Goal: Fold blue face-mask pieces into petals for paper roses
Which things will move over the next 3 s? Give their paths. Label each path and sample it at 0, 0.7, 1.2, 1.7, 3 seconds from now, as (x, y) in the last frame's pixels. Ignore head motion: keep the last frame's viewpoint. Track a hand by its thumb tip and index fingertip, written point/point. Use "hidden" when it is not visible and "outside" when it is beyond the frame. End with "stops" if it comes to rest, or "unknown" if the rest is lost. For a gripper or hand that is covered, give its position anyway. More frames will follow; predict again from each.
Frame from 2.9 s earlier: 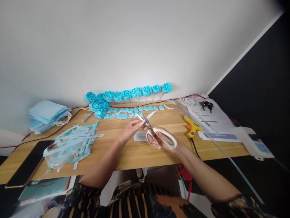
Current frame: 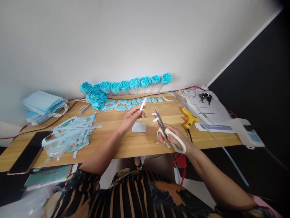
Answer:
white-handled scissors: (166, 133) (162, 133) (159, 131) (158, 128) (159, 126)
narrow white strip: (143, 104) (147, 107) (147, 109) (150, 112) (148, 110)
left hand: (141, 111)/(145, 109) (142, 112)/(147, 113) (143, 115)/(148, 115) (145, 118)/(149, 119) (143, 116)/(147, 119)
right hand: (167, 136)/(155, 128) (164, 135)/(152, 132) (163, 134)/(149, 131) (160, 129)/(146, 127) (161, 123)/(148, 126)

